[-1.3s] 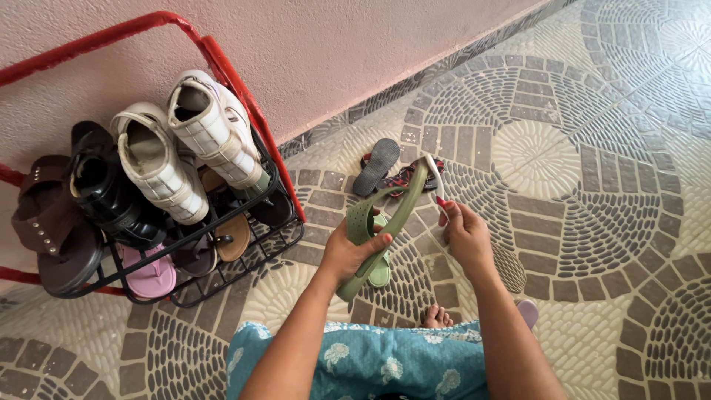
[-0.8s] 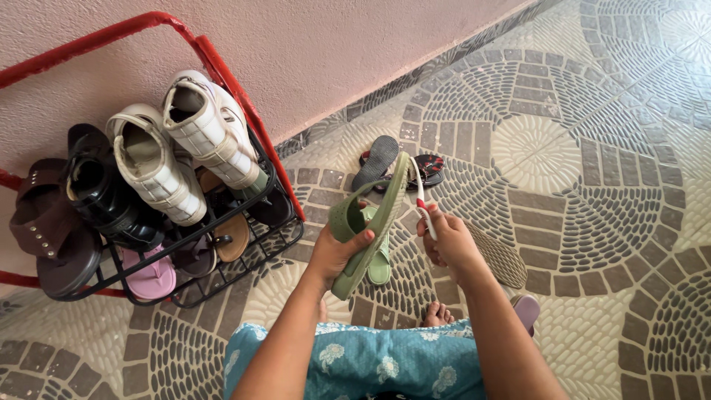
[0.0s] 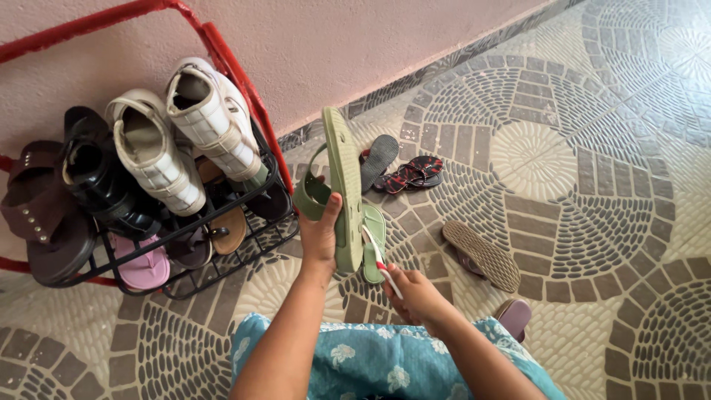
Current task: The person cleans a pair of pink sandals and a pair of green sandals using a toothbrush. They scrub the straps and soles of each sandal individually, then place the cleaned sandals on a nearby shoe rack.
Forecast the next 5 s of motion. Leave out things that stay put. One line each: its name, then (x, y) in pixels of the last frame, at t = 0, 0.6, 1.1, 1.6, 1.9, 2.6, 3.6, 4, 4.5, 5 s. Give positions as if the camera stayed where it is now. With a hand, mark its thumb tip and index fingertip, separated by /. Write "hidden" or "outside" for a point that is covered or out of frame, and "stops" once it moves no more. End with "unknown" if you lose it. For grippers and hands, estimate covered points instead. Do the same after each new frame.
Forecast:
green sandal: (339, 191) (336, 189) (335, 209) (353, 207) (368, 214) (381, 226) (391, 217) (404, 224) (372, 204) (366, 206)
white and red toothbrush: (380, 263) (399, 253) (423, 232) (427, 233) (428, 227) (416, 236) (466, 197) (458, 196) (397, 242) (428, 206)
left hand: (335, 197)/(321, 178) (344, 194)/(308, 191) (304, 195)/(337, 192) (327, 190)/(372, 196) (343, 197)/(387, 207) (368, 204)/(399, 217) (404, 241)/(369, 193) (385, 221)/(398, 207) (337, 207)/(377, 198) (335, 205)/(372, 199)
right hand: (392, 265)/(389, 294) (408, 258)/(411, 260) (435, 237)/(441, 239) (435, 235)/(429, 238) (432, 228)/(427, 233) (430, 238)/(420, 238) (456, 213)/(449, 212) (427, 229)/(436, 208) (418, 250)/(418, 250) (441, 219)/(446, 230)

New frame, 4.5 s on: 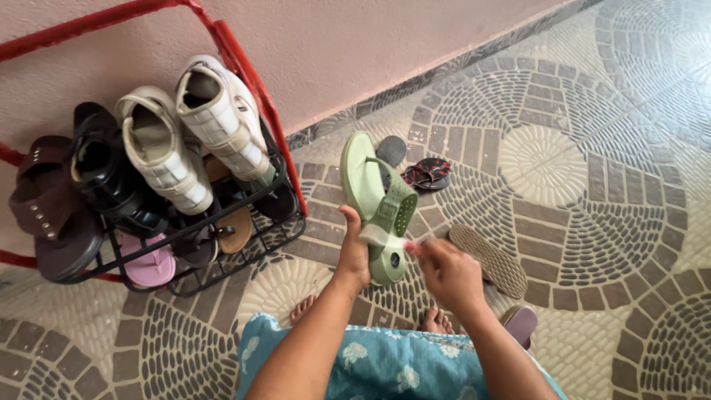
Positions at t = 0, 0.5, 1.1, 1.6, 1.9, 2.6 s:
green sandal: (378, 206) (371, 208) (379, 215) (381, 223) (349, 208) (329, 218)
white and red toothbrush: (402, 244) (434, 208) (458, 204) (430, 235) (408, 237) (379, 240)
left hand: (343, 208)/(383, 199) (341, 206)/(377, 200) (340, 205)/(392, 212) (345, 204)/(400, 217) (313, 199)/(360, 197) (334, 234)/(315, 217)
right hand: (423, 253)/(423, 253) (447, 222)/(451, 233) (468, 215)/(459, 233) (440, 245)/(428, 251) (436, 239)/(434, 247) (373, 257)/(389, 230)

